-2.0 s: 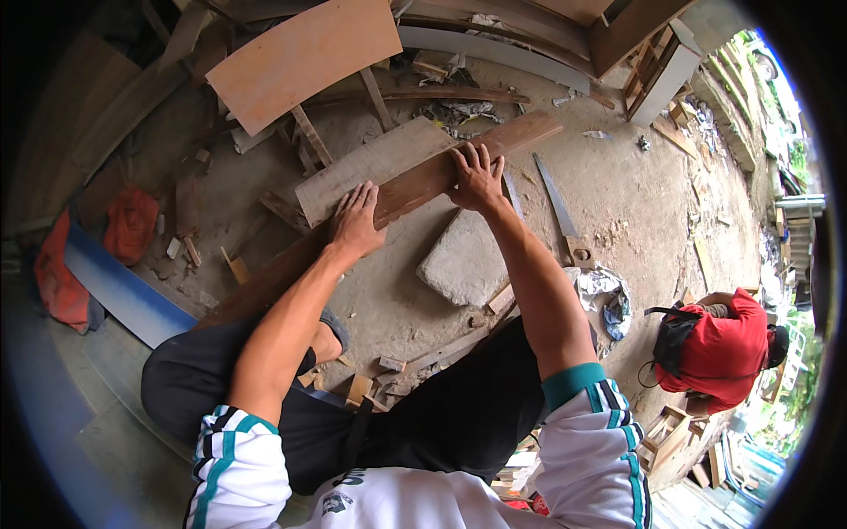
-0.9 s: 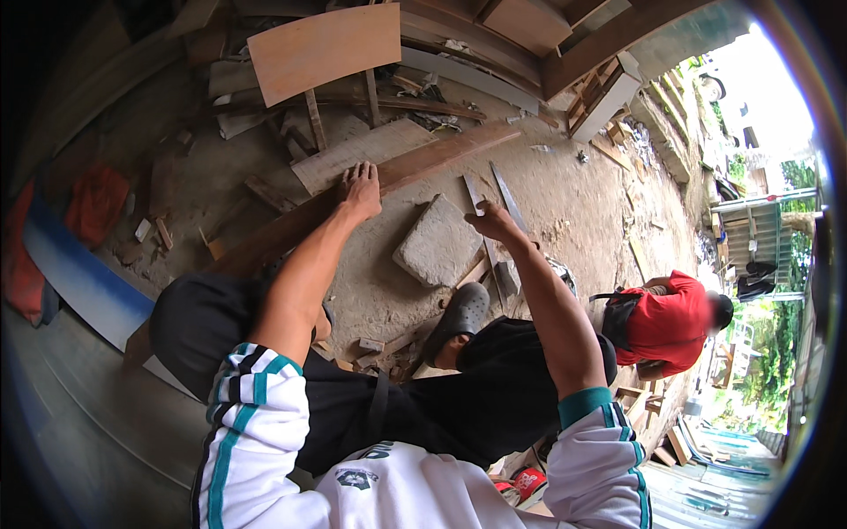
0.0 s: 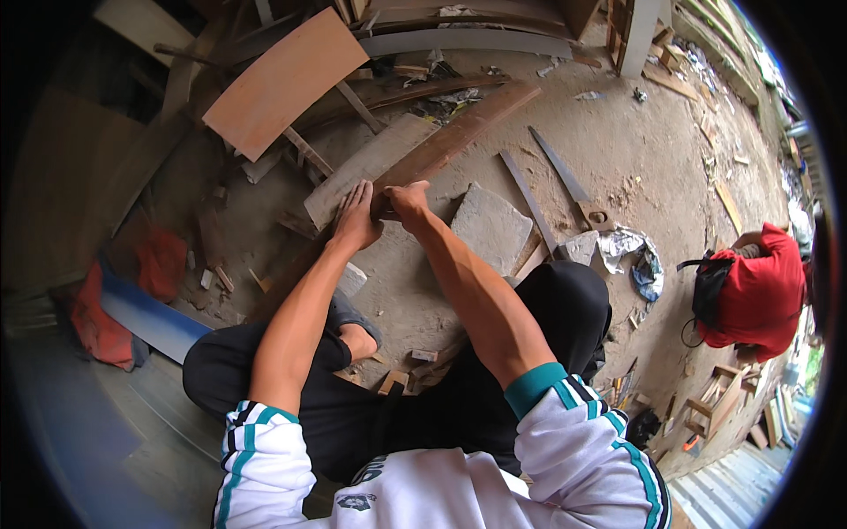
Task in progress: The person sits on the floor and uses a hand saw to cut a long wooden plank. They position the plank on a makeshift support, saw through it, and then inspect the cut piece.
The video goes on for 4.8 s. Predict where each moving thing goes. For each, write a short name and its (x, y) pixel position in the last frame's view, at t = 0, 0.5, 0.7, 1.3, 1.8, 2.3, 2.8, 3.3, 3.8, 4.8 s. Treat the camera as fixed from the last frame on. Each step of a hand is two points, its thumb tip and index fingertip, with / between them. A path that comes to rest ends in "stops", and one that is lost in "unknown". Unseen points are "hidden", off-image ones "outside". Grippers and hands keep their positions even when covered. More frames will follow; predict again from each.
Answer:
long dark brown wooden plank: (361, 209) (357, 214) (350, 221) (333, 244) (340, 237) (322, 257) (331, 246) (310, 272) (308, 284) (319, 267)
left hand: (376, 219)/(366, 182) (367, 228)/(346, 200) (367, 229)/(347, 200) (364, 231)/(352, 198) (360, 228)/(354, 198) (381, 233)/(350, 198) (326, 230)/(319, 244) (281, 284)/(275, 299) (270, 309)/(265, 324) (330, 227)/(324, 245)
right hand: (383, 188)/(405, 186) (380, 190)/(402, 186) (382, 187)/(398, 186) (387, 181)/(383, 191) (404, 171)/(403, 179) (404, 169)/(405, 175) (398, 177)/(396, 186) (408, 176)/(409, 184) (389, 182)/(392, 190) (392, 185)/(391, 193)

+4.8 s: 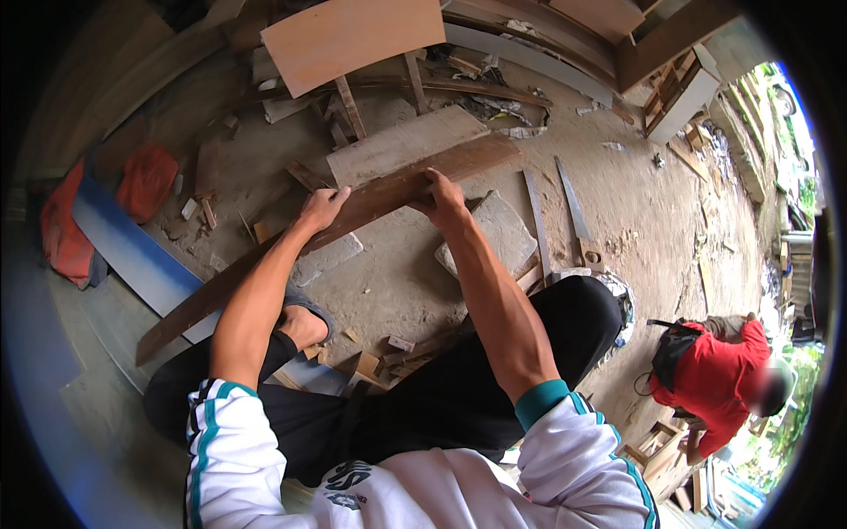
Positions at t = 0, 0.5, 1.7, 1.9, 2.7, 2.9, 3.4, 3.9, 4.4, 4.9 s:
long dark brown wooden plank: (324, 225) (323, 229) (334, 214) (335, 213) (310, 230) (309, 231) (305, 236) (309, 234) (315, 230) (316, 225)
left hand: (349, 188)/(334, 205) (345, 188)/(326, 208) (339, 185)/(316, 210) (340, 184)/(316, 211) (336, 193)/(321, 212) (337, 196)/(326, 211) (343, 193)/(332, 211) (343, 193)/(335, 204) stops
right hand: (427, 167)/(421, 174) (423, 166)/(417, 173) (416, 166)/(411, 177) (416, 166)/(411, 177) (422, 166)/(421, 174) (424, 165)/(423, 173) (427, 165)/(427, 171) (425, 165)/(424, 172) (423, 165)/(419, 175) (476, 180)/(449, 201)

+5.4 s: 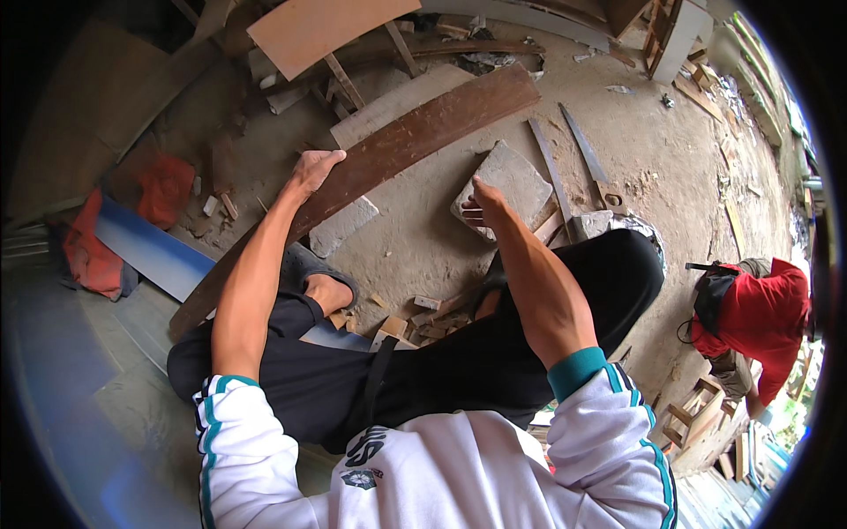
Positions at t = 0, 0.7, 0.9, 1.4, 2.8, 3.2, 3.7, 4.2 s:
long dark brown wooden plank: (331, 193) (465, 143) (504, 161) (510, 192) (502, 228) stops
left hand: (342, 152)/(328, 171) (469, 107)/(440, 124) (504, 132)/(479, 146) (502, 174)/(485, 186) (530, 205)/(513, 213) (528, 206)/(510, 213) stops
right hand: (474, 175)/(468, 198) (553, 260)/(549, 271) (554, 288)/(551, 298) (580, 286)/(580, 287) (552, 227)/(554, 225) (537, 212)/(538, 211) (533, 213)/(535, 212) (532, 223)/(535, 220)

